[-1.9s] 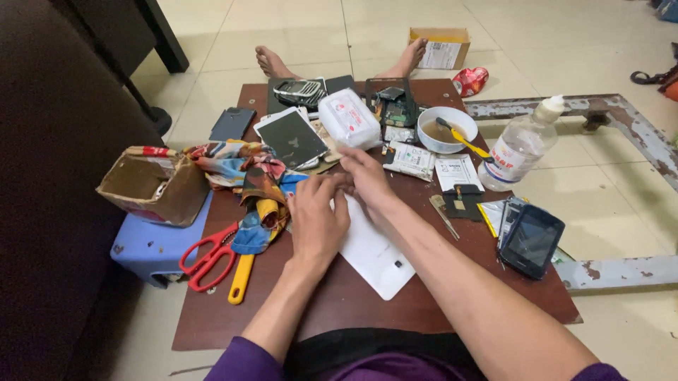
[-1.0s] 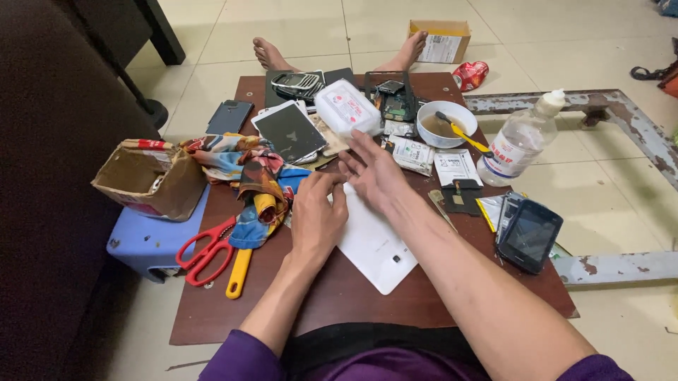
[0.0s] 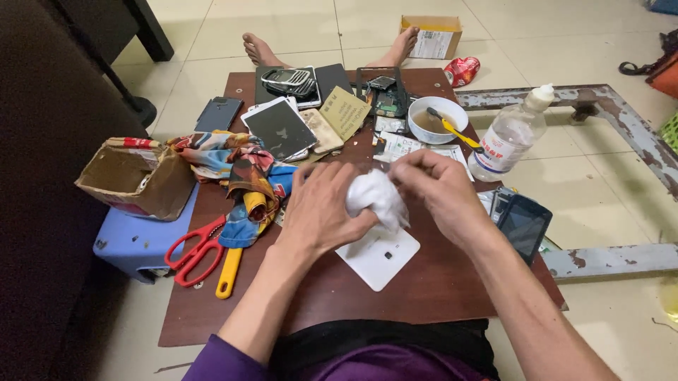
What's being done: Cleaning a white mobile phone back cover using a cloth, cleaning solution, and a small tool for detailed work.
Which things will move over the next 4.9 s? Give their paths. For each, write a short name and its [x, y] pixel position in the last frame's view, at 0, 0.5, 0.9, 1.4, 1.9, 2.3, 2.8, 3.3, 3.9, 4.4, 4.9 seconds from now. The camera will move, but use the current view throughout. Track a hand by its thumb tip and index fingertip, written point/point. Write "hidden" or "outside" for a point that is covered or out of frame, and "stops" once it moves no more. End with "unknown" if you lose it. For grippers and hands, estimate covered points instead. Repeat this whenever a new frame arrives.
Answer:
white cotton wool pack: [375, 200] [372, 224] [376, 239] [384, 229] [384, 221] [364, 222] [356, 169] [348, 94] stops
small white cotton tuft: hidden hidden hidden hidden hidden [422, 190] [409, 192] hidden hidden [387, 207] hidden
left hand: [365, 215]/[357, 183] [360, 222]/[361, 202] [388, 201]/[372, 217] [385, 188]/[371, 208] [372, 183]/[365, 206] [351, 180]/[350, 204] [346, 156]/[333, 163] [367, 182]/[367, 183] [378, 208]/[378, 201] [382, 214]/[381, 203] [377, 213]/[381, 209]
right hand: [395, 167]/[393, 167] [386, 200]/[384, 199] [393, 198]/[385, 210] [399, 189]/[384, 199] [417, 187]/[401, 196] [427, 180]/[426, 179] [403, 193]/[401, 179] [401, 193]/[389, 188] [393, 186]/[387, 221] [391, 201]/[384, 203] [431, 205]/[441, 212]

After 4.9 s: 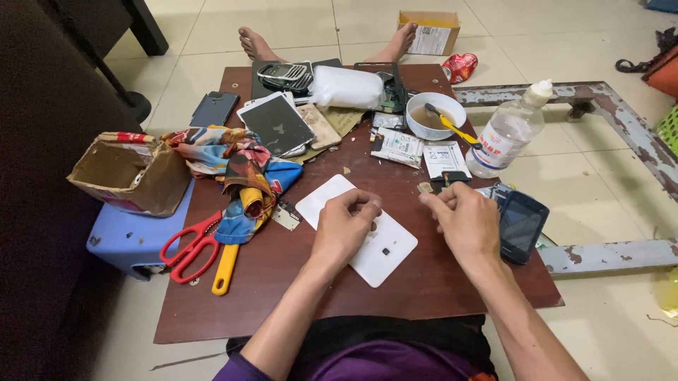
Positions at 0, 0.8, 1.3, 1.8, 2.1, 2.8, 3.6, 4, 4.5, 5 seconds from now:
clear plastic solution bottle: [506, 132] [506, 132] [506, 132] [506, 132] [506, 132] [506, 132] [453, 176] [437, 193] stops
thin metal tweezers: hidden [392, 211] [388, 197] [379, 202] [375, 206] [373, 198] [350, 203] [355, 207] [359, 212] [361, 214]
small white cotton tuft: hidden hidden [407, 193] [401, 195] [397, 196] [391, 195] [364, 199] [367, 203] [370, 210] [372, 212]
left hand: [374, 207]/[379, 204] [374, 213]/[384, 205] [386, 203]/[393, 192] [382, 204]/[386, 196] [383, 206]/[387, 197] [374, 203]/[375, 202] [346, 208]/[350, 212] [350, 213]/[353, 212] [354, 218]/[356, 219] [354, 219]/[356, 220]
right hand: [428, 200]/[438, 207] [402, 202]/[395, 198] [415, 181]/[407, 190] [410, 196]/[405, 190] [404, 198]/[401, 192] [489, 141]/[559, 123] [437, 196]/[464, 141] [433, 216]/[432, 168] [436, 217]/[423, 177] [436, 214]/[420, 177]

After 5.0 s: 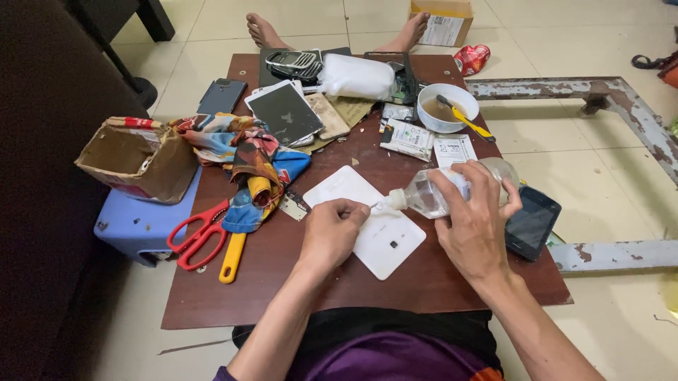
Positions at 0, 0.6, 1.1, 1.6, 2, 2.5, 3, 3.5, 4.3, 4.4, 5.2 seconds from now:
white tablet back cover: [370, 225] [370, 225] [370, 225] [370, 225] [370, 225] [370, 225] [370, 225] [370, 225] [369, 223] [369, 217] [356, 186]
clear plastic solution bottle: [445, 190] [445, 190] [445, 190] [446, 191] [446, 190] [488, 160] [550, 131] [525, 131] stops
thin metal tweezers: [370, 208] [370, 208] [370, 209] [369, 208] [369, 208] [368, 208] [369, 208] [368, 208] [362, 210] [363, 212] [390, 207]
small white cotton tuft: [379, 206] [379, 206] [379, 205] [379, 205] [379, 204] [377, 205] [377, 206] [376, 206] [372, 208] [373, 210] [397, 207]
left hand: [362, 214]/[363, 214] [362, 215]/[364, 215] [362, 214]/[365, 214] [363, 213]/[364, 214] [361, 213]/[364, 213] [362, 215]/[363, 215] [361, 212]/[364, 219] [360, 213]/[363, 219] [357, 214]/[358, 216] [359, 217]/[361, 215] [385, 211]/[382, 213]
right hand: [445, 210]/[430, 173] [445, 210]/[428, 173] [444, 211]/[428, 173] [442, 211]/[428, 173] [444, 210]/[429, 174] [463, 169]/[528, 134] [528, 134]/[586, 123] [505, 135]/[560, 119] [376, 279]/[420, 212] [383, 265]/[414, 212] [390, 225]/[415, 184]

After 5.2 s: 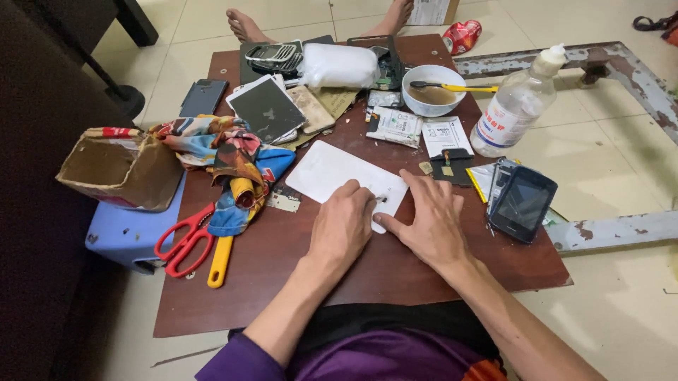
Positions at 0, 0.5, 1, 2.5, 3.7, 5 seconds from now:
white tablet back cover: [341, 178] [342, 178] [339, 180] [362, 204] [368, 202] [309, 184]
thin metal tweezers: [376, 198] [378, 197] [377, 200] [370, 191] [373, 184] [379, 181]
small white cotton tuft: [383, 197] [384, 195] [382, 198] [379, 195] [379, 186] [385, 180]
left hand: [371, 202]/[369, 204] [371, 202]/[372, 204] [372, 207]/[371, 210] [363, 193]/[365, 192] [369, 187]/[369, 188] [377, 184]/[377, 184]

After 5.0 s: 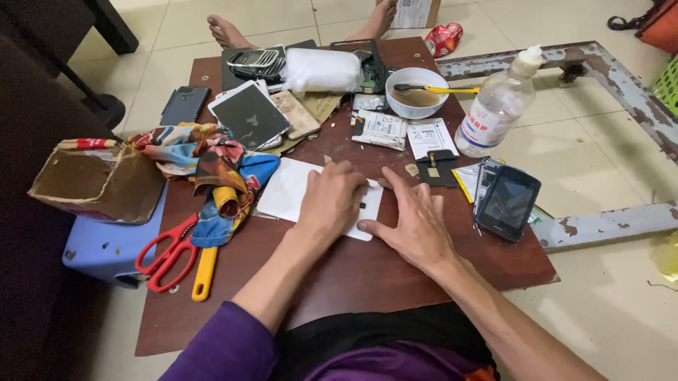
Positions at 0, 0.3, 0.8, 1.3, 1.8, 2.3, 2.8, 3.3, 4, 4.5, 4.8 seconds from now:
white tablet back cover: [295, 190] [292, 192] [290, 194] [288, 193] [304, 186] [313, 176] [317, 189] [317, 189] [336, 200] stops
thin metal tweezers: [366, 185] [359, 180] [354, 178] hidden hidden hidden [359, 207] [355, 211] [327, 187] hidden hidden
small white cotton tuft: [372, 184] [367, 179] [360, 176] [356, 182] [351, 189] [339, 187] [371, 209] [374, 206] [333, 185] hidden hidden
left hand: [363, 188]/[364, 188] [357, 179]/[355, 181] [348, 180]/[353, 180] [337, 190]/[342, 190] [343, 198]/[347, 198] [332, 195]/[332, 193] [353, 215]/[356, 214] [361, 216]/[362, 209] [324, 192]/[326, 191] [330, 195]/[332, 193] [325, 184]/[325, 184]
right hand: [361, 226]/[386, 171] [360, 226]/[387, 168] [361, 225]/[388, 167] [364, 224]/[385, 168] [362, 224]/[385, 169] [364, 224]/[384, 172] [371, 213]/[374, 202] [376, 208]/[379, 190] [361, 222]/[377, 183] stops

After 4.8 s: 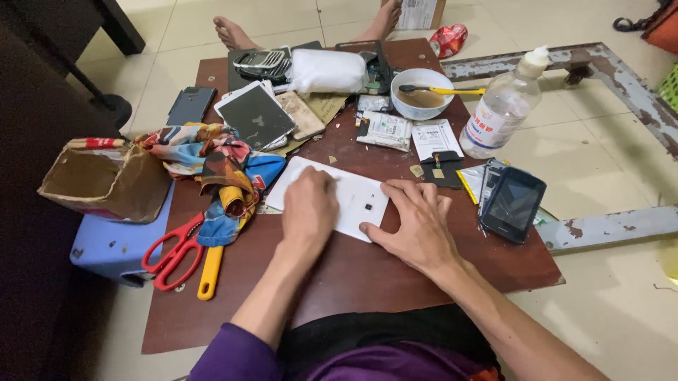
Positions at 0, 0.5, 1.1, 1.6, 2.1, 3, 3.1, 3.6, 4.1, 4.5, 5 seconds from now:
white tablet back cover: [344, 201] [310, 181] [341, 200] [329, 184] [321, 183] [320, 183] [316, 182] [318, 185] [316, 183] [324, 189] [320, 189]
thin metal tweezers: hidden hidden hidden [344, 201] [347, 197] [353, 198] [345, 193] [353, 200] [347, 199] [360, 209] [361, 208]
small white cotton tuft: hidden hidden hidden [348, 199] [352, 196] [358, 196] [350, 192] [358, 198] [351, 197] [364, 207] [365, 208]
left hand: [330, 184]/[329, 184] [344, 190]/[346, 192] [324, 190]/[324, 192] [338, 206]/[338, 209] [342, 202]/[340, 204] [346, 203]/[346, 206] [339, 198]/[338, 200] [347, 206]/[350, 207] [341, 204]/[341, 205] [354, 214]/[354, 216] [356, 214]/[353, 215]

